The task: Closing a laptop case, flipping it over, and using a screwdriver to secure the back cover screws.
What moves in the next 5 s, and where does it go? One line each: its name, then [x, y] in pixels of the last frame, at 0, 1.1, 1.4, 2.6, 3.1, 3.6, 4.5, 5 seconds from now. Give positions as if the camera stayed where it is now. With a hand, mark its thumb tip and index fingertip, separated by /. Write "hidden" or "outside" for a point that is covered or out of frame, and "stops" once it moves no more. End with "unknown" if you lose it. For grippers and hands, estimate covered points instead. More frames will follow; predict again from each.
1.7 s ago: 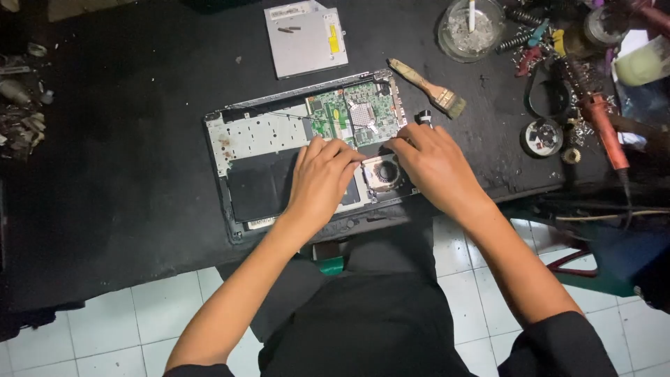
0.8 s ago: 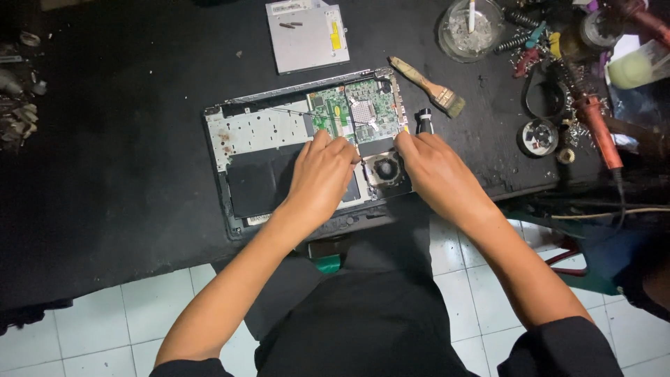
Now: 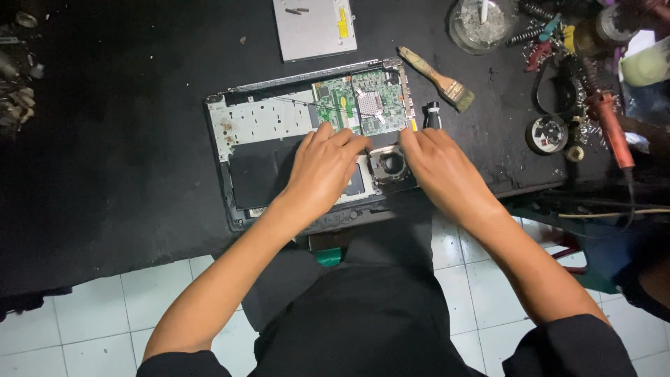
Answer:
black laptop back cover: hidden hidden hidden hidden hidden [299, 17] [316, 139] [322, 144]
left hand: [352, 157]/[363, 149] [356, 154]/[361, 155] [358, 153]/[360, 149] [301, 173]/[298, 155] [300, 173]/[299, 156] [226, 178]/[256, 169] [193, 252]/[208, 238] [239, 225]/[225, 212]
right hand: [426, 157]/[409, 150] [427, 151]/[401, 136] [424, 144]/[407, 135] unknown

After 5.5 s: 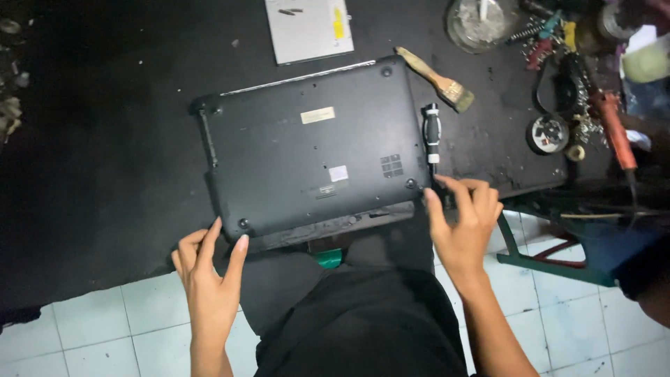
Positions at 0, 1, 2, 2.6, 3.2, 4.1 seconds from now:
laptop body: [314, 151] [319, 192] [319, 201] [319, 208] stops
black laptop back cover: [314, 149] [320, 191] [319, 200] [319, 208] stops
left hand: [244, 245]/[220, 221] [242, 283]/[237, 274] [242, 276]/[253, 273] [239, 270]/[249, 259] stops
right hand: [429, 191]/[437, 177] [437, 236]/[435, 233] [430, 228]/[441, 247] [375, 253]/[400, 290] [429, 225]/[433, 245] [409, 137]/[419, 164]

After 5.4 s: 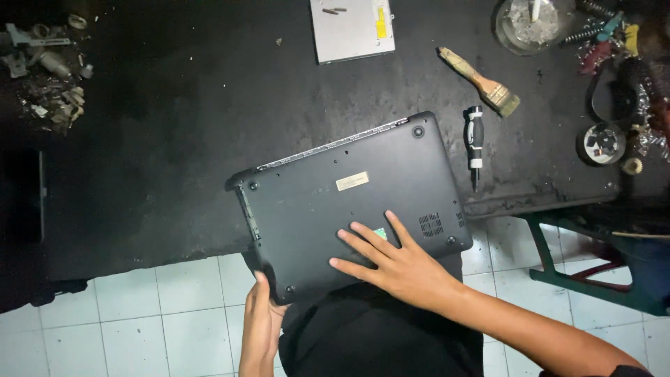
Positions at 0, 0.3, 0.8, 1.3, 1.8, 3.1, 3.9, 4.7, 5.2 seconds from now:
laptop body: [353, 207] [357, 183] [355, 182] [352, 147] stops
black laptop back cover: [353, 207] [357, 183] [355, 182] [352, 147] stops
black and white screwdriver: [474, 142] [474, 142] [474, 142] [474, 142] [474, 127] [484, 42] [479, 37] [384, 23] [353, 64]
left hand: [258, 271]/[278, 263] [271, 280]/[279, 264] [319, 182]/[293, 135] [322, 140]/[291, 95] [322, 140]/[292, 99] [322, 139]/[290, 98] [319, 138]/[290, 93] [318, 137]/[291, 92] [320, 138]/[308, 101]
right hand: [380, 256]/[331, 259] [345, 259]/[327, 225] [356, 253]/[337, 217] [360, 202]/[345, 177] [462, 141]/[479, 104] [456, 57]/[534, 23] [445, 53]/[524, 14] [368, 52]/outside [346, 87]/[364, 40]

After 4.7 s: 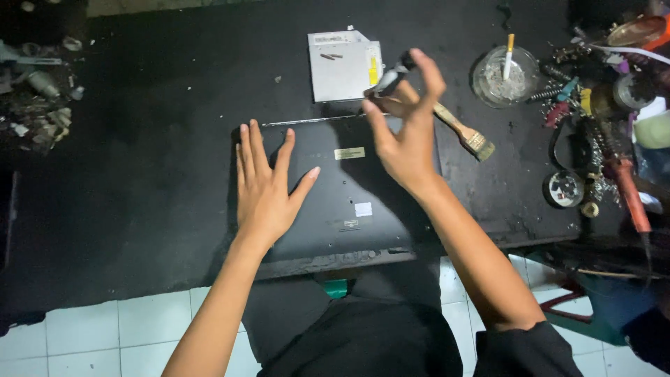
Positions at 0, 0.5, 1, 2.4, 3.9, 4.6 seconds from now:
black and white screwdriver: [387, 82] [354, 110] [355, 109] [277, 115] [233, 105] [235, 105]
left hand: [314, 173]/[290, 129] [316, 173]/[306, 138] [315, 173]/[304, 138] [311, 181]/[283, 149] [306, 175]/[271, 133] [304, 175]/[276, 135]
right hand: [368, 101]/[413, 57] [342, 127]/[363, 89] [348, 125]/[362, 87] [279, 133]/[271, 93] [237, 124]/[230, 79] [244, 125]/[229, 81]

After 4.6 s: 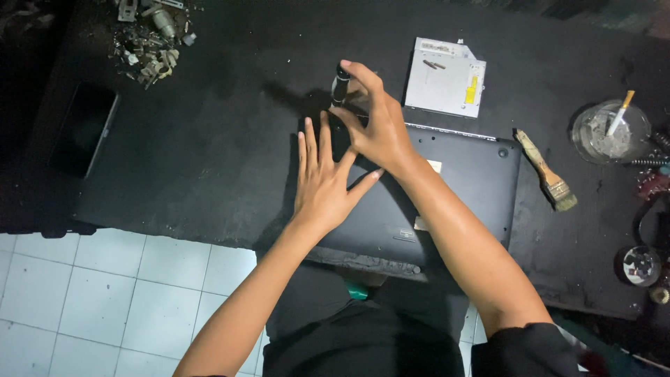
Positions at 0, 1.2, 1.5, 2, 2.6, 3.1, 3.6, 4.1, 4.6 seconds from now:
black and white screwdriver: [339, 88] [452, 205] [449, 210] [454, 207] [455, 205] [453, 202] [572, 240] [552, 233] [547, 235]
right hand: [338, 109]/[345, 64] [427, 215]/[482, 199] [423, 216]/[479, 203] [428, 213]/[483, 198] [424, 212]/[484, 198] [425, 209]/[487, 192] [531, 231]/[639, 249] [519, 227]/[594, 230] [519, 228]/[592, 234]

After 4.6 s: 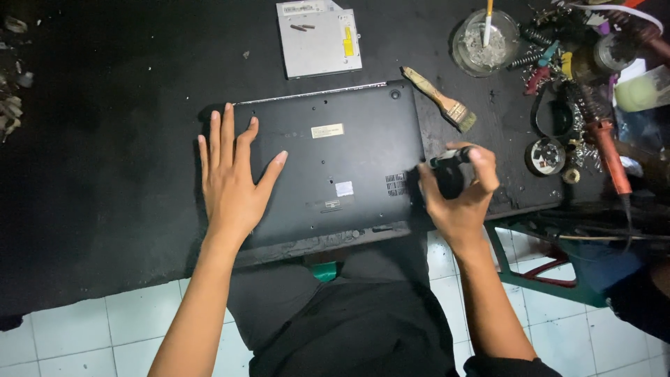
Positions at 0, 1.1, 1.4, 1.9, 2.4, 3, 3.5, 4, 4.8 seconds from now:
black and white screwdriver: [448, 159] [469, 199] [455, 202] [458, 201] [459, 213] [403, 212] [403, 212] [406, 213] [394, 226]
right hand: [428, 161]/[479, 145] [443, 204]/[497, 197] [430, 210]/[480, 201] [435, 206]/[481, 202] [432, 210]/[488, 217] [394, 217]/[420, 214] [390, 218]/[418, 217] [392, 217]/[420, 218] [374, 222]/[421, 231]

